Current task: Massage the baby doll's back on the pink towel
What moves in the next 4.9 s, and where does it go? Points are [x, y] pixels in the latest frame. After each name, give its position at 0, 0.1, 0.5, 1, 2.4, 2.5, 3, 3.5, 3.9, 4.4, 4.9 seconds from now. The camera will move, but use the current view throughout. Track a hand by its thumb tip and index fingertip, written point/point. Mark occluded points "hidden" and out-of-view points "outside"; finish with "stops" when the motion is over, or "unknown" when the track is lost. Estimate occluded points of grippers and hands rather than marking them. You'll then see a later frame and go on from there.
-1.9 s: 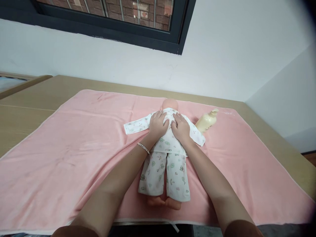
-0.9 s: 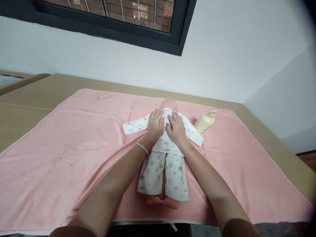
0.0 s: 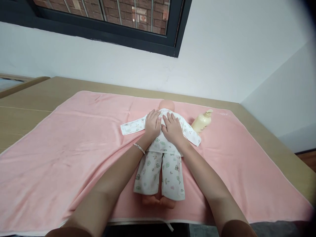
left hand: [159, 117]/[161, 113] [160, 117]/[161, 113] [167, 121]/[163, 112] [198, 112]/[202, 117] [166, 114]/[180, 114] [167, 115]/[185, 115] [163, 111]/[187, 115] [149, 108]/[171, 111] [161, 108]/[177, 109] [151, 104]/[164, 106] [156, 113]/[160, 114]
right hand: [163, 125]/[163, 116] [163, 125]/[164, 116] [193, 120]/[194, 108] [209, 118]/[209, 107] [190, 110]/[195, 99] [184, 113]/[188, 98] [153, 148]/[164, 111] [133, 186]/[142, 130] [161, 127]/[165, 108] [142, 145]/[149, 115] [164, 123]/[161, 119]

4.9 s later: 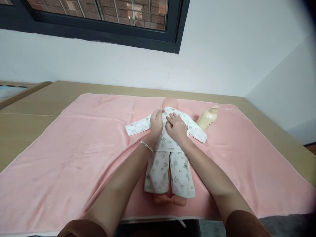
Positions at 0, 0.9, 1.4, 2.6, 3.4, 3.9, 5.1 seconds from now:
left hand: [161, 112]/[165, 113] [158, 112]/[164, 113] [159, 112]/[165, 113] [170, 119]/[168, 113] [168, 120]/[169, 119] stops
right hand: [169, 122]/[166, 117] [169, 120]/[170, 112] [172, 117]/[173, 111] [174, 118]/[173, 111] [174, 120]/[172, 117] [172, 120]/[173, 114] [172, 121]/[171, 114]

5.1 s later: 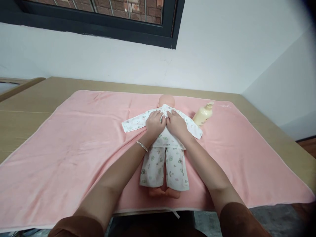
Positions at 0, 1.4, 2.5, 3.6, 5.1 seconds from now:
left hand: [163, 116]/[164, 114] [165, 116]/[165, 110] [162, 115]/[164, 114] [163, 116]/[165, 115] [161, 115]/[159, 107]

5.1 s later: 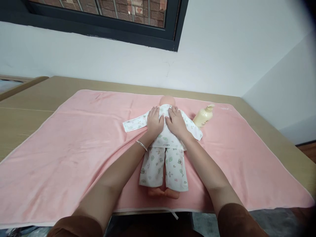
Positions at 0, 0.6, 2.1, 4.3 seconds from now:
left hand: [162, 115]/[160, 107] [165, 117]/[164, 108] [191, 101]/[199, 105] [160, 108]/[169, 109]
right hand: [167, 117]/[169, 108] [169, 117]/[168, 110] [209, 110]/[204, 101] [153, 127]/[158, 108]

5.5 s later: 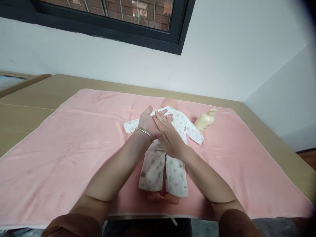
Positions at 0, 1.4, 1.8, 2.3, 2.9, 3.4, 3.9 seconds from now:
left hand: [153, 106]/[168, 108] [147, 102]/[154, 100] [158, 111]/[163, 110] [159, 113]/[164, 112] [164, 116]/[167, 112] [166, 119]/[167, 113] [166, 119]/[166, 111]
right hand: [155, 133]/[151, 115] [167, 121]/[172, 110] [165, 123]/[169, 114] [166, 124]/[164, 117] [167, 125]/[167, 118] [172, 118]/[173, 113] [172, 118]/[174, 112]

